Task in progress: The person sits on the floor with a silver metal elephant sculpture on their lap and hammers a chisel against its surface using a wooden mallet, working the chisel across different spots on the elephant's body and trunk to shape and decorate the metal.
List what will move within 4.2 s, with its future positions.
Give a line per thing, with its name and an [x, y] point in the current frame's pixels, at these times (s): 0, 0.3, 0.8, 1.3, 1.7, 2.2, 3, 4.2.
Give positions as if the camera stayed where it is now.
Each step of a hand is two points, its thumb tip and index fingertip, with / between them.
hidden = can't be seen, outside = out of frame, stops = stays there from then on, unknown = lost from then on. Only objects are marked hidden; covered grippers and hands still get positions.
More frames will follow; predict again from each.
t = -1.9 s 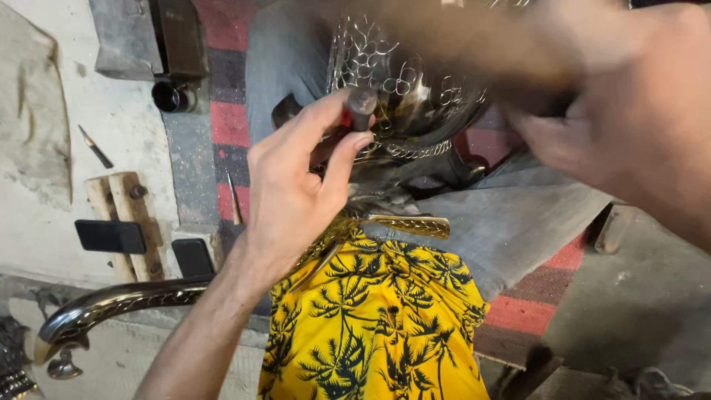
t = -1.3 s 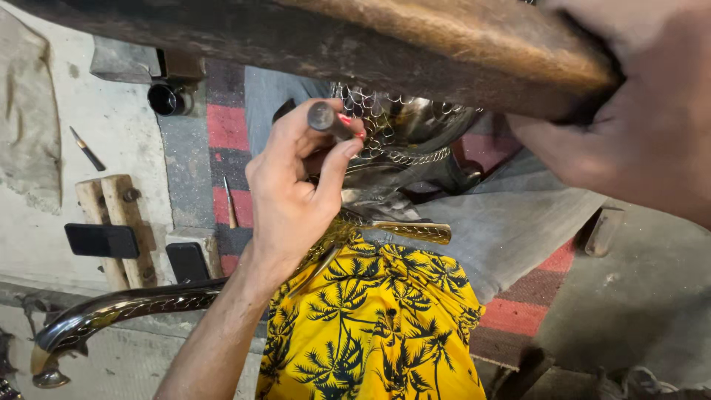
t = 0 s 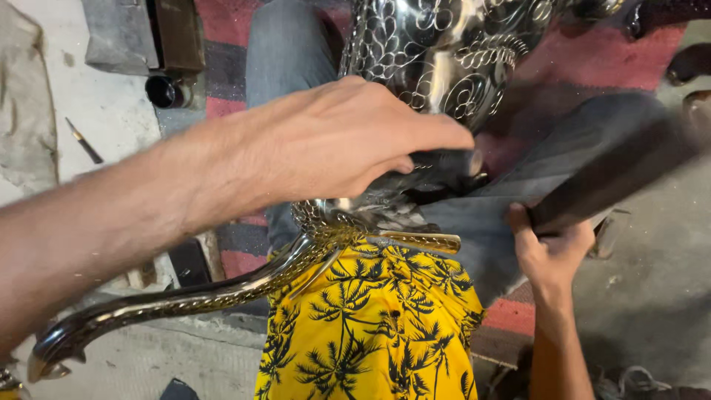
metal chisel with red band: [447, 161] [440, 175] [431, 174] [420, 131] [378, 94] [339, 73] [369, 87] [411, 192]
wooden mallet: [611, 178] [610, 194] [562, 210] [606, 113] [493, 73] [637, 34] [460, 29] [616, 258]
left hand: [393, 163]/[450, 141] [398, 169]/[465, 164] [379, 168]/[451, 160] [367, 136]/[433, 109] [364, 130]/[378, 78] [339, 114]/[339, 46] [349, 125]/[361, 68] [363, 165]/[421, 187]
right hand: [518, 200]/[532, 206] [499, 205]/[513, 212] [484, 208]/[502, 215] [520, 179]/[543, 184] [551, 130]/[577, 106] [547, 124]/[575, 91] [540, 106]/[578, 81] [479, 210]/[496, 219]

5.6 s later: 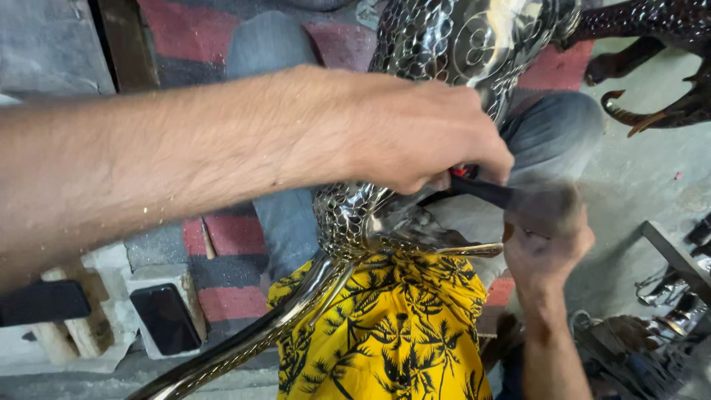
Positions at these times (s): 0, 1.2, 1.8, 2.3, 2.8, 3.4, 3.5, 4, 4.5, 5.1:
metal chisel with red band: [478, 188] [483, 155] [484, 146] [430, 124] [425, 129] [462, 153] [481, 159] [488, 188] [483, 207] [472, 203]
wooden mallet: [544, 208] [616, 99] [593, 113] [650, 115] [695, 81] [528, 100] [696, 137] [547, 197] [627, 254] [497, 244]
left hand: [434, 178]/[490, 180] [452, 173]/[498, 134] [452, 170]/[491, 124] [421, 152]/[438, 98] [417, 158]/[419, 108] [439, 174]/[474, 130] [444, 177]/[491, 139] [444, 183]/[507, 173] [437, 186]/[491, 202] [439, 175]/[477, 194]
right hand: [521, 197]/[537, 199] [542, 184]/[561, 184] [538, 183]/[562, 188] [560, 188]/[574, 185] [590, 141]/[616, 116] [594, 170]/[628, 159] [581, 175]/[606, 172] [515, 208]/[531, 207] [522, 202]/[532, 213] [526, 200]/[566, 212]

